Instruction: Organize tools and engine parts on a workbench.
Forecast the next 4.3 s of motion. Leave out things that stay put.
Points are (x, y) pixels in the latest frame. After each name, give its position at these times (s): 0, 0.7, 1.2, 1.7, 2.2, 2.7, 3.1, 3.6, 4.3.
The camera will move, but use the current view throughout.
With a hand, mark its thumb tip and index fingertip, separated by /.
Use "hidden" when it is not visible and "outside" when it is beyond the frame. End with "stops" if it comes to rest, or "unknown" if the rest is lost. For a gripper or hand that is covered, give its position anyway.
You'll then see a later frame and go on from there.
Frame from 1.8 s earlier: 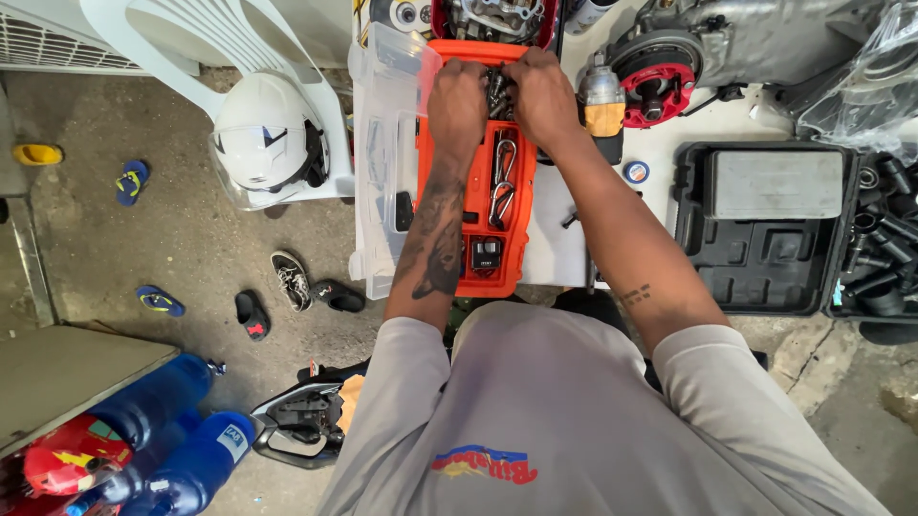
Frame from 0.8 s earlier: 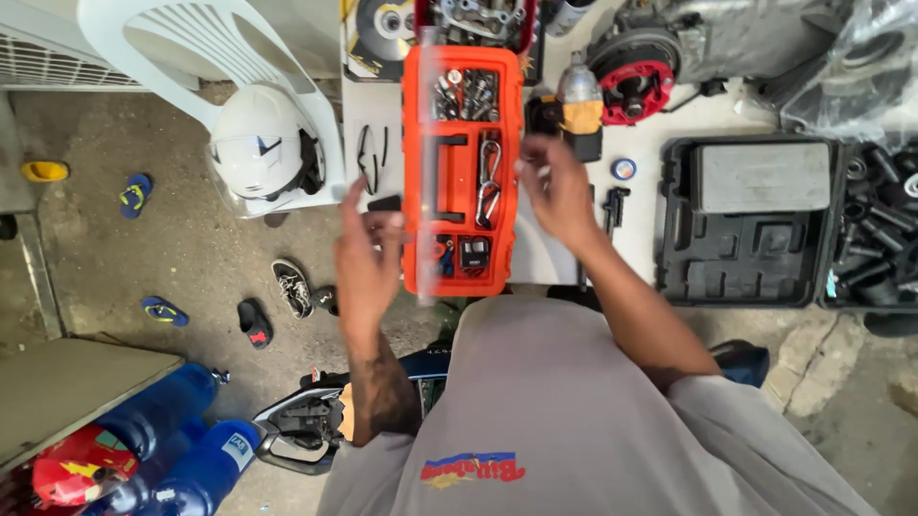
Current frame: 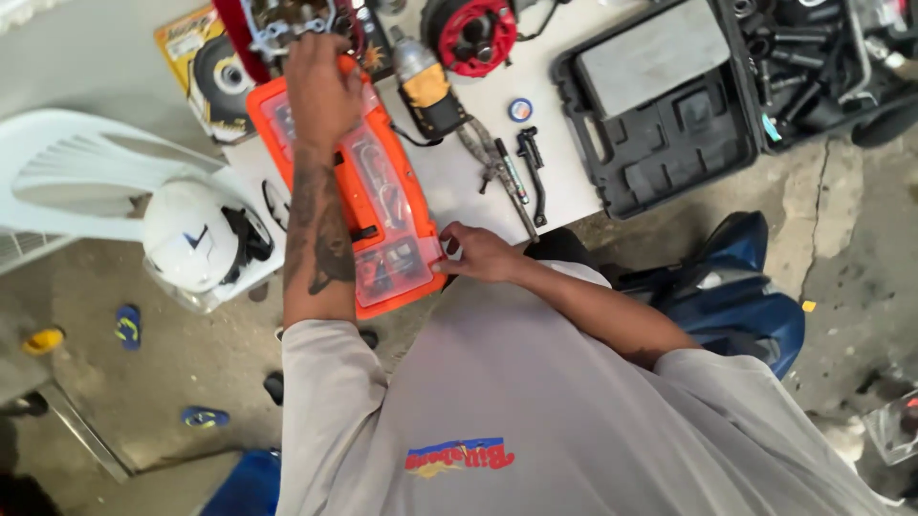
black angled hand tool: (535, 173) (535, 173) (535, 173) (535, 173) (535, 173) (535, 173) (535, 173) (534, 169) (542, 150)
left hand: (356, 70)/(344, 43) (364, 88)/(338, 38) (359, 95)/(332, 45) (363, 95)/(331, 45) (369, 95)/(338, 49) (376, 101)/(344, 57) (368, 77)/(343, 40) (469, 185)/(455, 171) (529, 172)/(515, 155)
right hand: (435, 271)/(446, 242) (436, 277)/(449, 245) (434, 274)/(446, 244) (428, 266)/(444, 247) (421, 258)/(442, 245) (419, 262)/(441, 248) (420, 256)/(438, 243) (519, 215)/(544, 194) (533, 196)/(546, 166)

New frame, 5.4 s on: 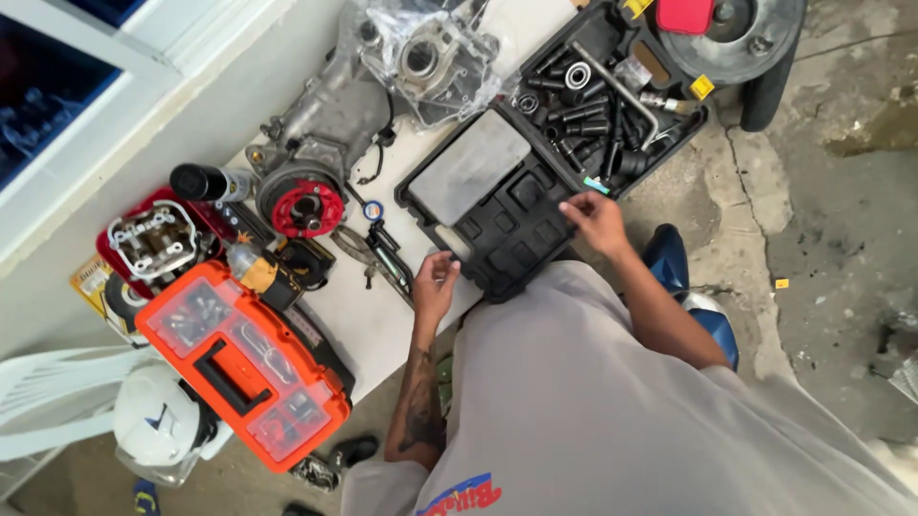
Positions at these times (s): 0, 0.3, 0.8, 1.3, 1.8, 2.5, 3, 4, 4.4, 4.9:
short metal camshaft: (658, 102) (658, 102) (674, 90) (697, 74) (716, 79) (745, 79) (740, 69) (714, 44) (636, 83) hidden
silver L-shaped socket wrench: (621, 90) (621, 90) (621, 90) (621, 90) (646, 71) (661, 70) (652, 73) (667, 52) stops
left hand: (458, 263)/(449, 253) (473, 236)/(466, 228) (621, 137)/(610, 133) (661, 89)/(650, 74) (656, 75)/(643, 53) (664, 78)/(655, 57) (638, 97)/(624, 80) (748, 59)/(736, 56) (720, 93)/(710, 89) (728, 95)/(721, 93)
right hand: (563, 206)/(568, 206) (615, 156)/(626, 154) (655, 112)/(661, 99) (691, 99)/(692, 85) (704, 102)/(703, 84) (735, 88)/(726, 82) (734, 90)/(721, 82) (702, 62)/(699, 51) (626, 101)/(630, 89) (606, 113)/(612, 104)

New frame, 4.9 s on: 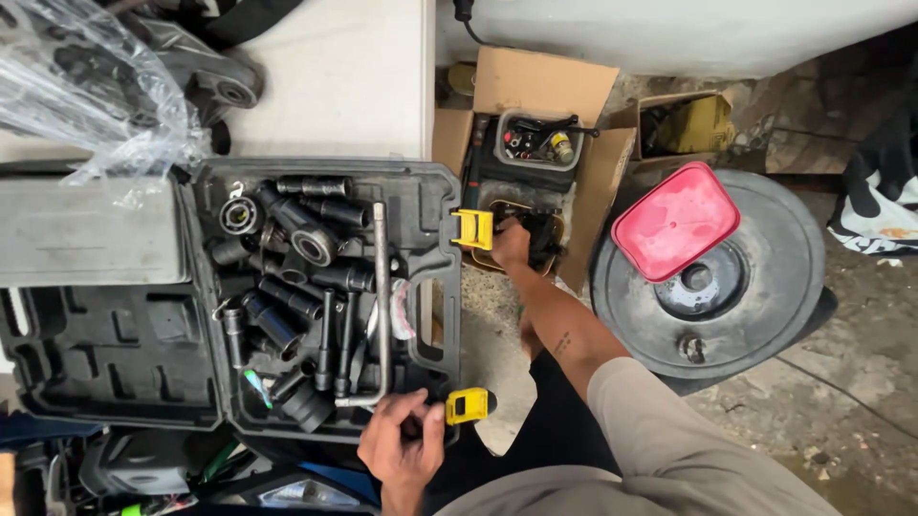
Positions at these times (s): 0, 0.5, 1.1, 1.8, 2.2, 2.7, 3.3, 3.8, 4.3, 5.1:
flat grey metal box: (89, 231) (89, 231) (110, 209) (150, 180) outside outside outside stops
left hand: (435, 398)/(420, 392) (396, 386)/(387, 371) (89, 285)/(34, 229) (62, 264)/(16, 156) outside outside outside (144, 206)/(133, 205) (191, 361)/(205, 330) outside
right hand: (487, 228)/(502, 223) (556, 280)/(566, 274) (263, 278)/(291, 252) (244, 346)/(273, 331) (203, 333)/(232, 320) (165, 336)/(193, 318) (243, 348)/(266, 334) (271, 360)/(299, 340) (320, 318)/(336, 304) (360, 320)/(393, 299)

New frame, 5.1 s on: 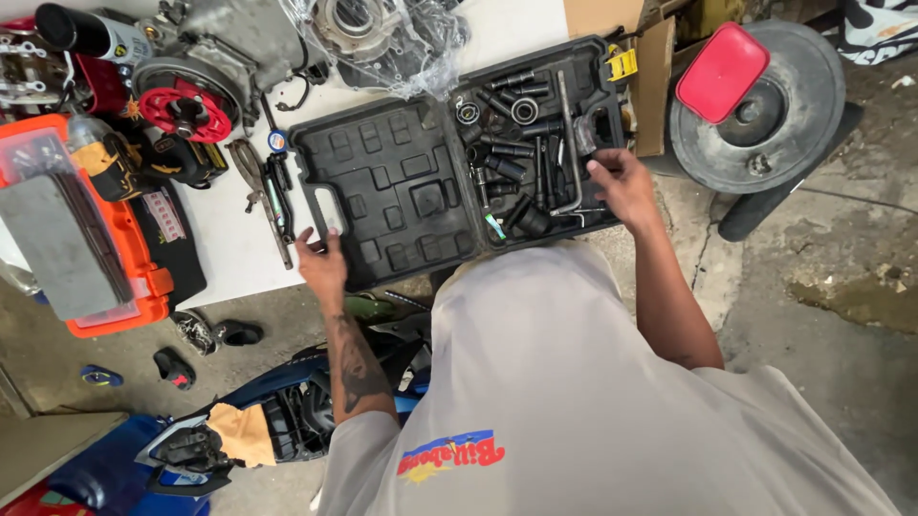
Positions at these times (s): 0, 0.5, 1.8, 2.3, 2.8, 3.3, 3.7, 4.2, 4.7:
black plastic socket case: (462, 172) (462, 174) (521, 172) (549, 169) (551, 175) (550, 171) (559, 172) (558, 172) (547, 173)
left hand: (333, 231)/(310, 231) (336, 216)/(324, 218) (565, 239)/(548, 200) (615, 271)/(615, 245) (592, 253)/(609, 210) (578, 275)/(619, 218) (617, 233)/(625, 208) (621, 231)/(631, 207) (633, 129)/(646, 96)
right hand: (590, 163)/(596, 155) (567, 171)/(573, 166) (611, 199)/(586, 196) (634, 214)/(661, 202) (629, 215)/(643, 202) (629, 212)/(638, 215) (634, 208)/(635, 214) (636, 215)/(639, 220) (630, 222)/(645, 229)

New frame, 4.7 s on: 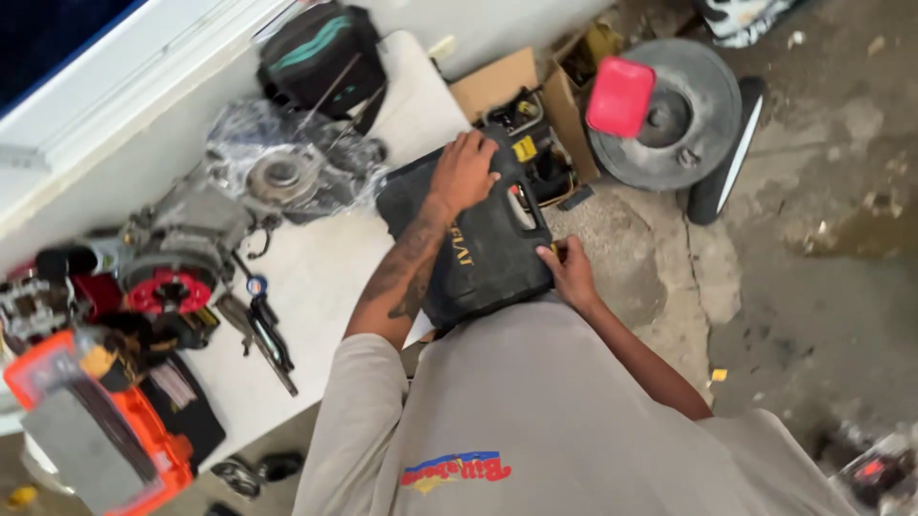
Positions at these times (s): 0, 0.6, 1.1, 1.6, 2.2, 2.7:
black plastic socket case: (465, 229) (466, 227) (472, 225) (467, 214) (464, 209) (471, 220)
left hand: (497, 178)/(494, 149) (496, 171)/(512, 140) (515, 150)/(513, 148) (518, 146)/(516, 139) (520, 152)/(523, 138) (518, 154)/(516, 114)
right hand: (540, 249)/(557, 250) (528, 252)/(552, 237) (535, 249)/(559, 232) (535, 243)/(556, 221) stops

